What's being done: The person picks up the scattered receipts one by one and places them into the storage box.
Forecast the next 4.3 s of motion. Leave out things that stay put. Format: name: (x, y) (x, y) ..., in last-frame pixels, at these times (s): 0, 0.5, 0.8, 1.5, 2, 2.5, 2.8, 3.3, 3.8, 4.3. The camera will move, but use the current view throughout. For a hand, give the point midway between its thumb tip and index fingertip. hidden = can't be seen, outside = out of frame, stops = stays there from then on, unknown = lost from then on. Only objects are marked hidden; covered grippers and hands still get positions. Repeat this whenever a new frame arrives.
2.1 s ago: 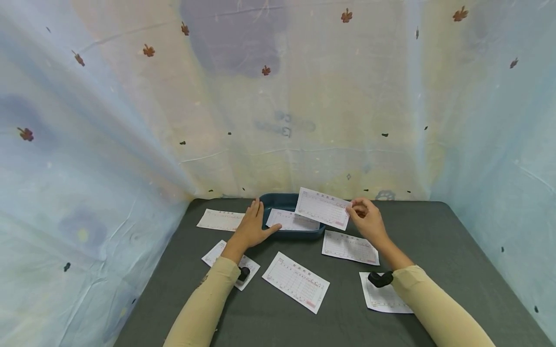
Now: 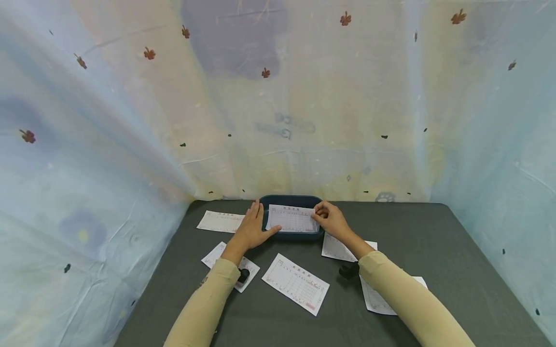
right hand: (310, 215) (312, 215) (313, 213) (328, 217) (342, 222) (352, 227) (360, 231) (368, 238) (370, 245) (367, 249)

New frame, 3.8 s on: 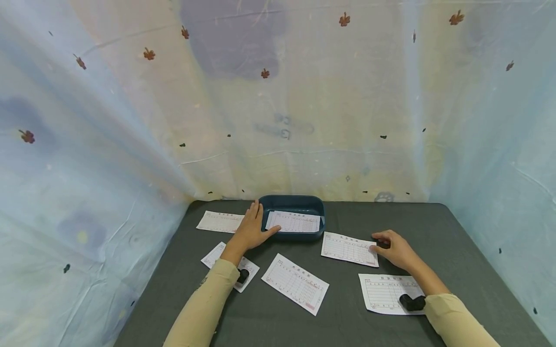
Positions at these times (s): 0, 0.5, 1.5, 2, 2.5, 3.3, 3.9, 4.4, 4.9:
white printed receipt: (350, 250) (349, 249) (349, 248) (350, 246) (353, 243) (356, 231) (359, 223) (357, 214) (341, 212)
right hand: (369, 244) (367, 248) (368, 252) (371, 251) (375, 246) (381, 238) (384, 228) (381, 220) (365, 215)

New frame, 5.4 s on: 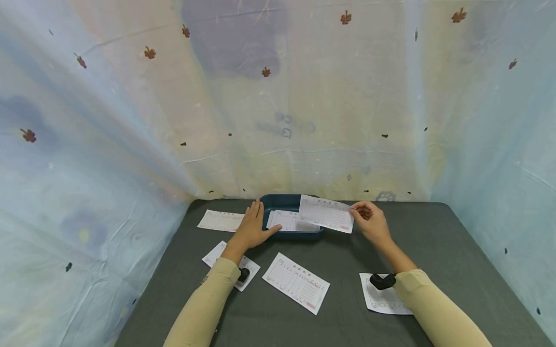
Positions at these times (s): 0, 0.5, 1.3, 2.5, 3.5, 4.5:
white printed receipt: (327, 213) (315, 212) (303, 211) (294, 217) (295, 222) (294, 222)
right hand: (349, 210) (336, 208) (322, 206) (311, 209) stops

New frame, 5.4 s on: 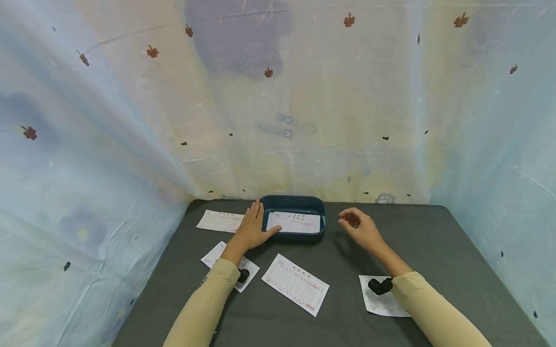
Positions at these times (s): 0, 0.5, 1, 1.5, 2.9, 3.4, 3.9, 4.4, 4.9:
white printed receipt: (386, 298) (386, 298) (386, 298) (386, 298) (386, 298) (403, 298) stops
right hand: (337, 219) (349, 227) (362, 237) (373, 248) (402, 280) (405, 284) (406, 286) (408, 283) (404, 277)

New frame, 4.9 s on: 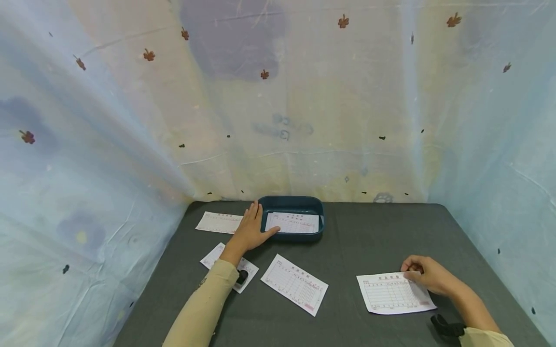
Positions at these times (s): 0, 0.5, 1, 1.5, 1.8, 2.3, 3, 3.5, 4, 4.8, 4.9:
white printed receipt: (394, 292) (385, 277) (372, 257) (364, 240) (355, 235) (332, 222) (311, 209) (300, 206) (293, 211) (291, 218) (291, 220)
right hand: (403, 276) (397, 262) (387, 247) (382, 232) (374, 226) (351, 213) (329, 201) (316, 199) (308, 202) (302, 209) (302, 210)

